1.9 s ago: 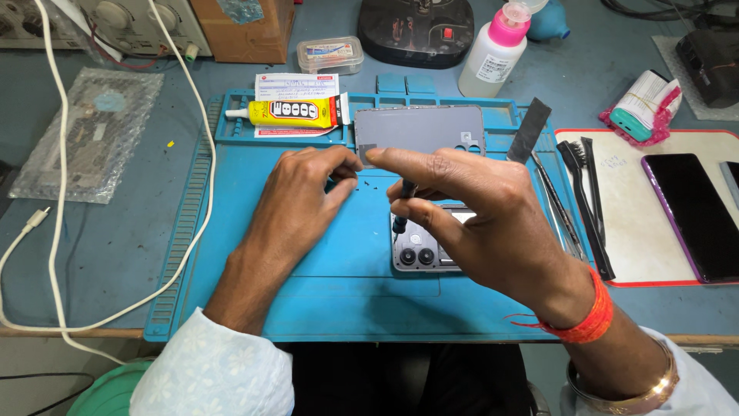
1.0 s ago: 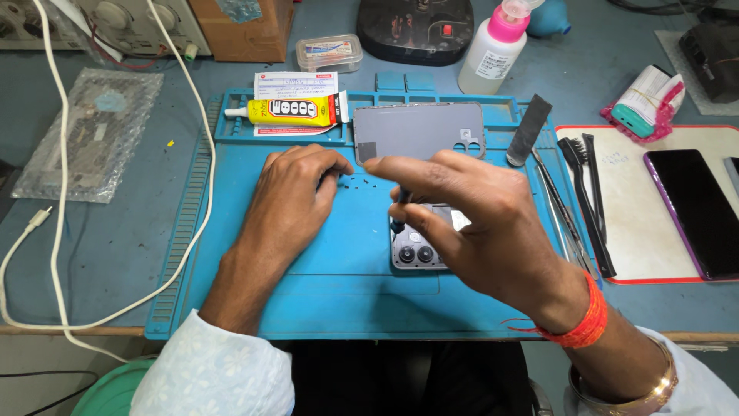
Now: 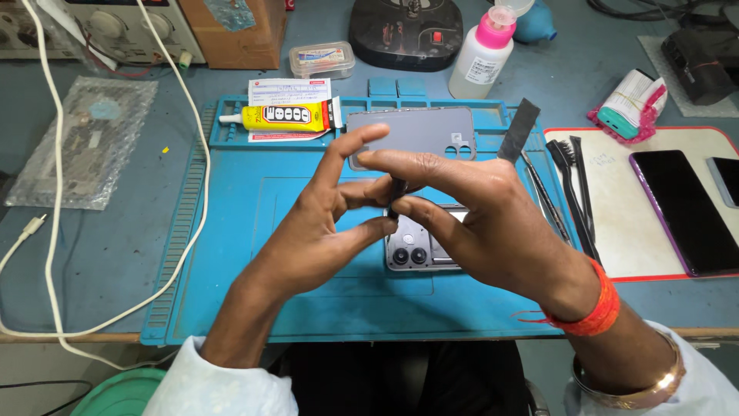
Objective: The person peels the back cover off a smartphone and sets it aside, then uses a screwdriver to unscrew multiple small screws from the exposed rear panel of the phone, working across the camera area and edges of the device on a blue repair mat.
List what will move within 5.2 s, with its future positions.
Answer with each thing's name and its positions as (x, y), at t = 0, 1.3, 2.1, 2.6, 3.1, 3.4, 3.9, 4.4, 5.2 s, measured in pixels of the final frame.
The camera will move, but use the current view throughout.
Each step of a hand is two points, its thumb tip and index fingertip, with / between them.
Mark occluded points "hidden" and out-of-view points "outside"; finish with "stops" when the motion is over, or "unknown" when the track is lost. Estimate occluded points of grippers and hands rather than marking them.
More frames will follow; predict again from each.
black precision screwdriver: (396, 200) (396, 195) (401, 195) (427, 175) (469, 153) (464, 161) (445, 185) (444, 187) (458, 182)
left hand: (397, 234)/(379, 136) (420, 236)/(404, 151) (379, 248)/(384, 220) (389, 248)/(385, 240) (389, 242)/(379, 236) (379, 234)/(378, 228) (386, 241)/(378, 234) (386, 243)/(377, 234) (384, 240)/(375, 228)
right hand: (397, 214)/(370, 154) (393, 206)/(373, 143) (401, 209)/(384, 133) (424, 190)/(427, 107) (462, 162)/(494, 81) (459, 169)/(485, 83) (439, 195)/(449, 124) (438, 198)/(448, 131) (452, 189)/(473, 116)

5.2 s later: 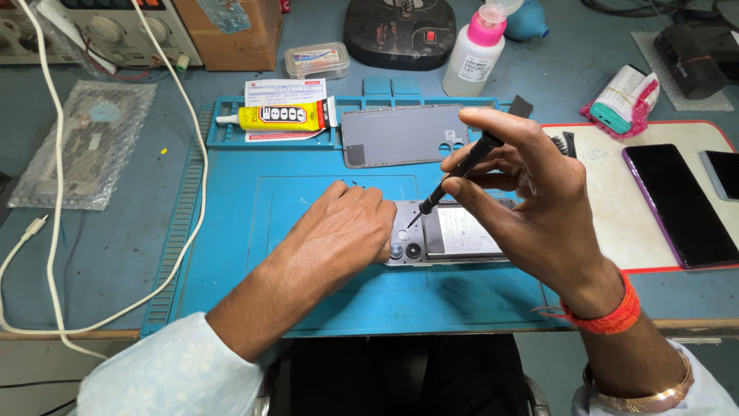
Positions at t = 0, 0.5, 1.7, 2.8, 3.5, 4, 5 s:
black precision screwdriver: (451, 178) (457, 175) (465, 172) (503, 157) (452, 166) (439, 167) (426, 171)
opened smartphone with exposed battery: (455, 232) (449, 232) (449, 232) (419, 239) (360, 251) (359, 250) (377, 270)
left hand: (382, 238)/(373, 226) (374, 230)/(360, 226) (332, 183)/(322, 179) (373, 285)/(378, 210) (317, 303)/(310, 227) (353, 269)/(341, 205) (427, 190)/(390, 142)
right hand: (447, 185)/(465, 113) (451, 184)/(472, 109) (461, 177)/(484, 105) (498, 156)/(549, 84) (449, 167)/(471, 106) (433, 172)/(450, 114) (427, 176)/(414, 124)

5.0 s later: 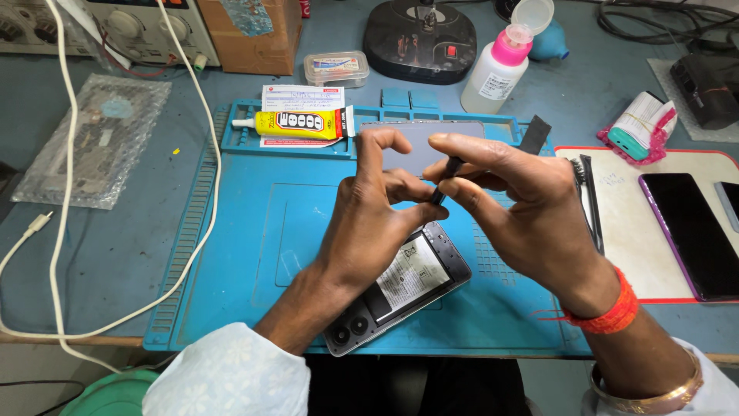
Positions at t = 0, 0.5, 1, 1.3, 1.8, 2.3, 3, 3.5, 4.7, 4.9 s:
black precision screwdriver: (442, 187) (441, 183) (438, 181) (445, 181) (445, 179) (442, 179) (445, 180) (441, 180) (469, 171) (466, 172)
left hand: (440, 206)/(405, 155) (441, 210)/(432, 141) (457, 205)/(429, 125) (443, 206)/(427, 132) (449, 206)/(438, 128) (445, 208)/(442, 137) (440, 216)/(446, 147) (444, 221)/(447, 158) (422, 226)/(417, 222) (421, 222)/(411, 221)
right hand: (444, 192)/(435, 139) (437, 184)/(435, 130) (435, 179)/(431, 122) (455, 187)/(444, 135) (448, 196)/(445, 134) (441, 193)/(446, 122) (448, 190)/(449, 120) (441, 195)/(446, 121) (465, 176)/(483, 106) (463, 177)/(480, 109)

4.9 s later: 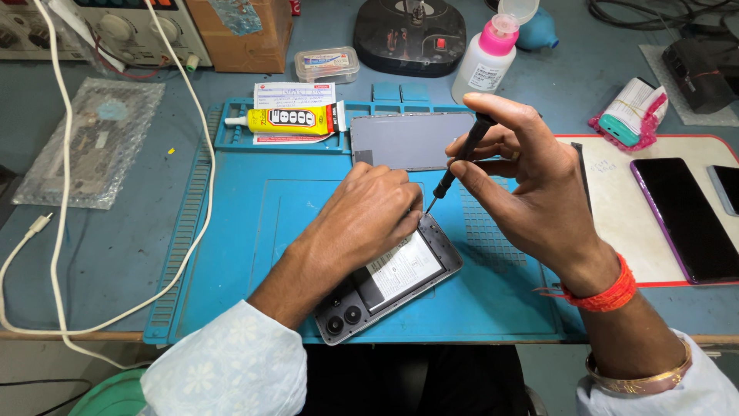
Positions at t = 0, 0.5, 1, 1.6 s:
left hand: (417, 215)/(407, 215) (397, 203)/(393, 193) (367, 186)/(367, 170) (352, 188)/(363, 174)
right hand: (454, 168)/(468, 100) (455, 169)/(469, 100) (451, 169)/(465, 102) (439, 170)/(448, 109)

